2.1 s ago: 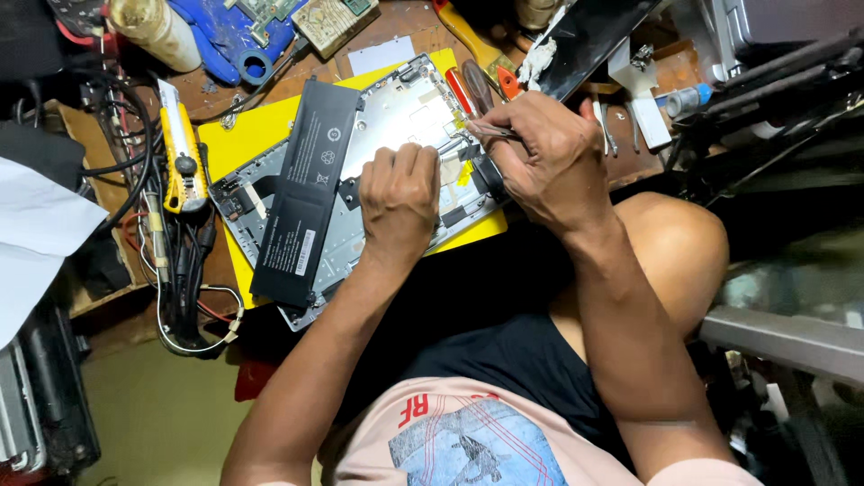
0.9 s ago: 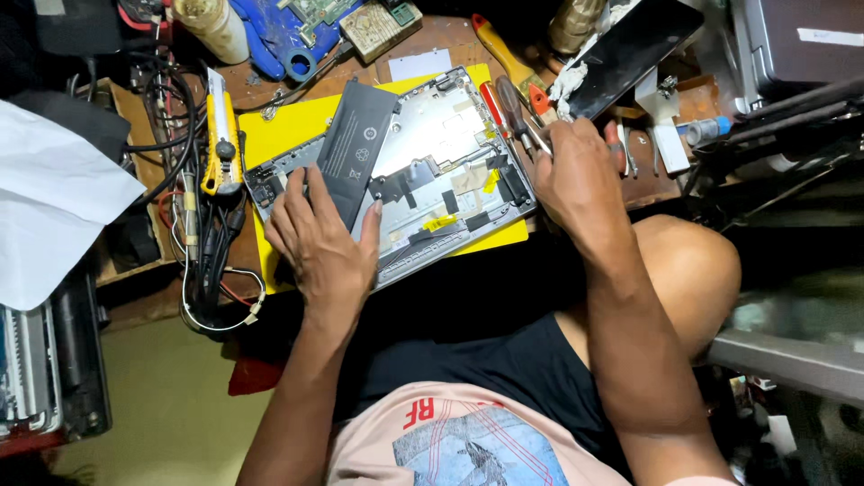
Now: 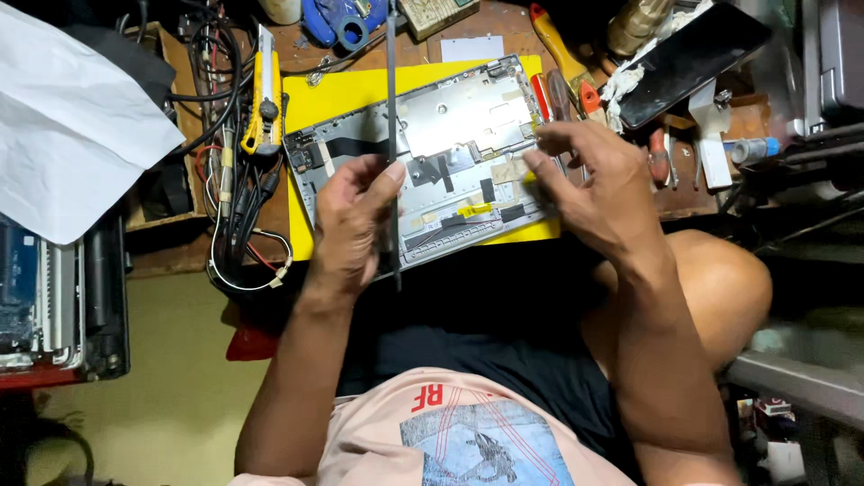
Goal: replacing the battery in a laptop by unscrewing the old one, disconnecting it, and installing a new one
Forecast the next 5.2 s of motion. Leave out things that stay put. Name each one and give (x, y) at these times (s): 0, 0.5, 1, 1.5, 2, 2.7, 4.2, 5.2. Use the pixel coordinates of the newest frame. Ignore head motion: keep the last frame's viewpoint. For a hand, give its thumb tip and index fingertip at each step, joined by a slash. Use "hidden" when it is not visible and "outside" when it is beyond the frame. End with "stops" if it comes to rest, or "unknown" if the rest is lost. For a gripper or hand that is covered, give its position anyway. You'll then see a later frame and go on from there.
black laptop battery: (393, 149) (396, 115) (427, 135) (427, 140) (390, 150) (427, 200) (453, 207) (445, 206)
left hand: (402, 166)/(389, 155) (421, 144)/(402, 114) (346, 178)/(372, 155) (350, 175)/(360, 180) (375, 173)/(377, 159) (445, 190)/(428, 165) (420, 260)/(379, 203) (402, 262)/(368, 203)
right hand: (528, 155)/(535, 131) (484, 202)/(466, 168) (560, 132)/(531, 135) (552, 132)/(526, 136) (503, 181)/(486, 175) (532, 180)/(539, 127) (540, 206)/(555, 150) (554, 169)/(545, 149)

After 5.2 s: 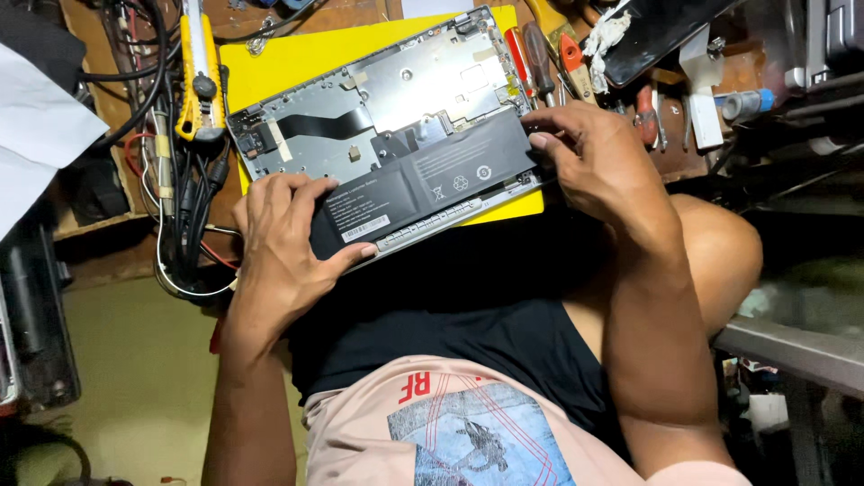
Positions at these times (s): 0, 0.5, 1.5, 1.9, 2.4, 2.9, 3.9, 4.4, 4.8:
black laptop battery: (416, 186) (415, 193) (399, 197) (393, 197) (394, 201) (391, 199) (403, 190) (408, 190) (412, 189)
left hand: (373, 252)/(329, 189) (370, 256)/(327, 196) (335, 291)/(296, 207) (318, 264)/(288, 205) (324, 270)/(292, 209) (319, 262)/(290, 204) (327, 262)/(287, 198) (331, 262)/(291, 202) (312, 243)/(292, 203)
right hand: (533, 138)/(522, 115) (530, 143)/(520, 127) (457, 210)/(437, 133) (451, 213)/(440, 136) (443, 220)/(436, 143) (439, 213)/(433, 140) (548, 103)/(552, 79) (506, 144)/(516, 108) (515, 125)/(527, 103)

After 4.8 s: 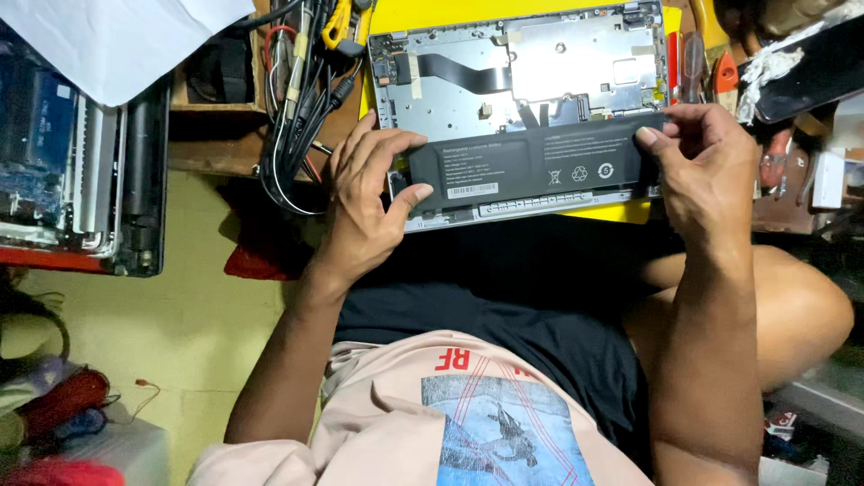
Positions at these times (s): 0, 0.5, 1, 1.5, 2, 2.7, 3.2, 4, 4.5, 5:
red-handled screwdriver: (674, 94) (674, 94) (674, 94) (674, 94) (674, 94) (674, 94) (674, 94) (674, 94) (682, 106) outside
left hand: (425, 187)/(420, 141) (427, 178)/(429, 146) (429, 178)/(391, 129) (457, 183)/(443, 135) (588, 253)/(585, 175) (632, 179)/(648, 138) (634, 183)/(655, 130) (637, 218)/(652, 154) (665, 213)/(671, 154) (689, 124)/(699, 113)
right hand: (647, 130)/(667, 111) (640, 132)/(659, 112) (628, 136)/(657, 107) (616, 152)/(655, 114) (766, 105)/(751, 105) (680, 176)/(690, 170) (676, 176)/(682, 175) (678, 195)/(685, 192) (693, 190)/(702, 190) outside

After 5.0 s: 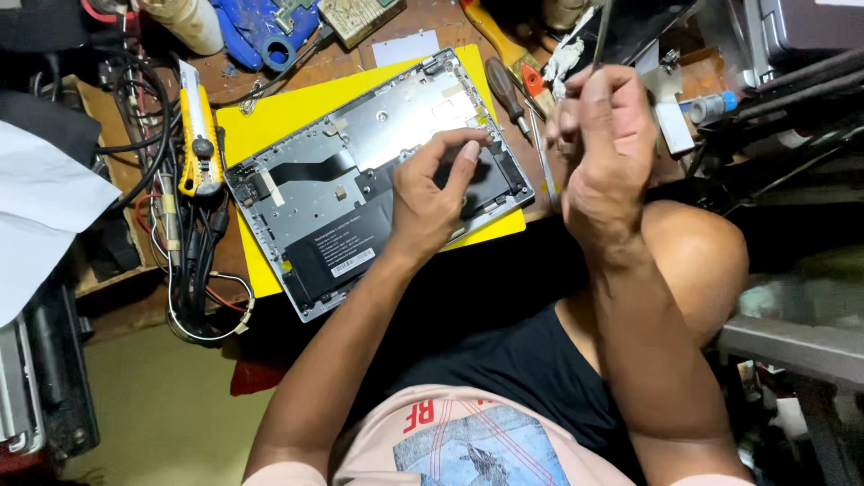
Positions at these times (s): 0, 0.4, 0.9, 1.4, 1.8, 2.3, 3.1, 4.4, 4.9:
red-handled screwdriver: (601, 47) (642, 98) (610, 95) (612, 93) (610, 92) (605, 100) (618, 116) (678, 92) (595, 95)
left hand: (475, 151)/(485, 136) (467, 156)/(454, 134) (455, 155)/(444, 140) (457, 157)/(444, 137) (457, 157)/(444, 142) (444, 151)/(441, 150) (415, 145)/(429, 147) (464, 165)/(459, 122) (489, 175)/(480, 134)
right hand: (596, 82)/(576, 86) (521, 108)/(517, 110) (503, 119)/(496, 122) (503, 118)/(499, 119) (501, 117)/(496, 123) (494, 125)/(490, 128) (498, 125)/(496, 128) (536, 107)/(527, 113) (503, 114)/(501, 123)

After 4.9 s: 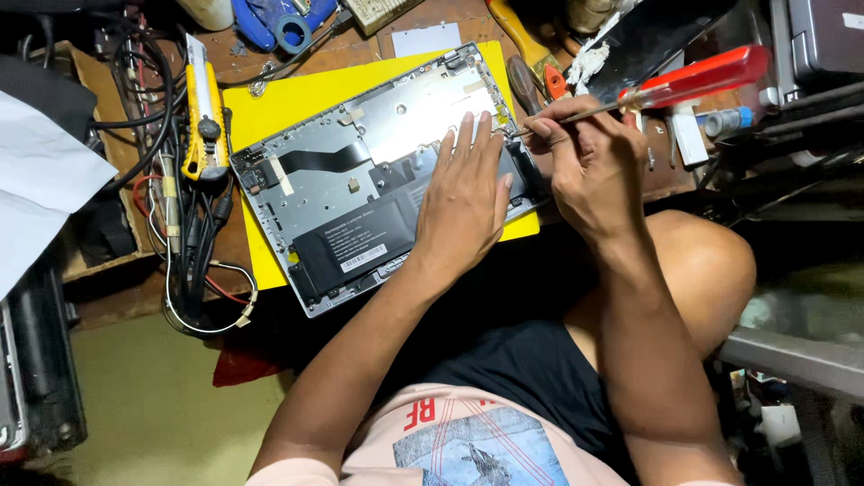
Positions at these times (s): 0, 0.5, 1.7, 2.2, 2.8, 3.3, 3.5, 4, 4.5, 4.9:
red-handled screwdriver: (625, 101) (594, 98) (579, 105) (590, 111) (585, 96) (578, 96) (581, 100) (621, 115) (633, 105) (636, 102)
left hand: (509, 176)/(501, 133) (504, 178)/(498, 129) (499, 183)/(494, 128) (501, 183)/(495, 130) (502, 181)/(494, 129) (502, 181)/(494, 131) (501, 181)/(493, 131) (500, 175)/(490, 130) (481, 164)/(475, 153) (482, 159)/(478, 160)
right hand: (532, 114)/(529, 123) (511, 118)/(526, 122) (509, 121)/(513, 107) (512, 121)/(520, 123) (510, 116)/(525, 123) (507, 119)/(520, 125) (504, 120)/(517, 128) (562, 105)/(563, 118) (530, 133)/(527, 133) (537, 128)/(532, 132)

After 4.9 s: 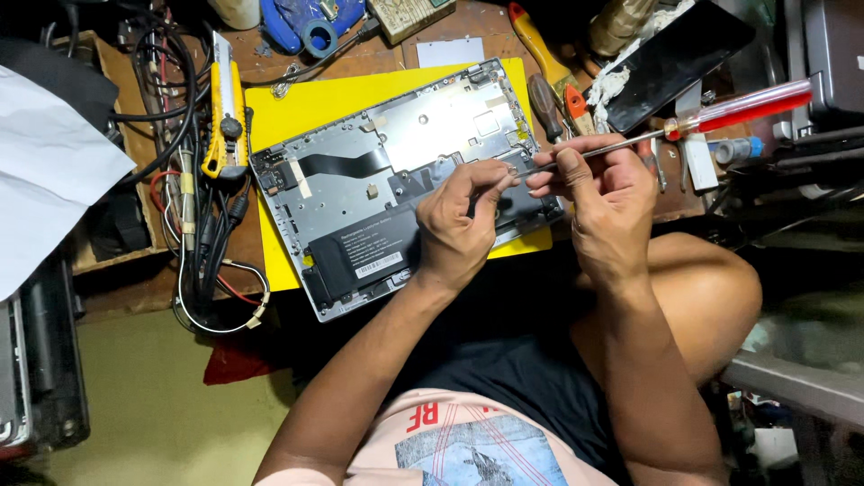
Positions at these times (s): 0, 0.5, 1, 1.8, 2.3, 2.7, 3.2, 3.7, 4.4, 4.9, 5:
red-handled screwdriver: (666, 130) (658, 138) (654, 139) (639, 211) (652, 234) (651, 234) (655, 242) (703, 293) (700, 311) (697, 306) (694, 305)
left hand: (509, 174)/(506, 175) (490, 172)/(494, 174) (482, 173)/(484, 168) (461, 205)/(464, 209) (463, 211)/(472, 223) (475, 210)/(481, 217) (465, 214)/(475, 221) (499, 237)/(514, 255) (502, 243)/(512, 266) (508, 241)/(514, 262) (509, 243)/(514, 262)
right hand: (566, 148)/(559, 151) (559, 151)/(552, 155) (556, 149)/(546, 153) (544, 205)/(532, 208) (552, 218)/(542, 222) (550, 224)/(540, 228) (552, 227)/(544, 230) (598, 270)/(589, 267) (590, 274)/(583, 275) stops

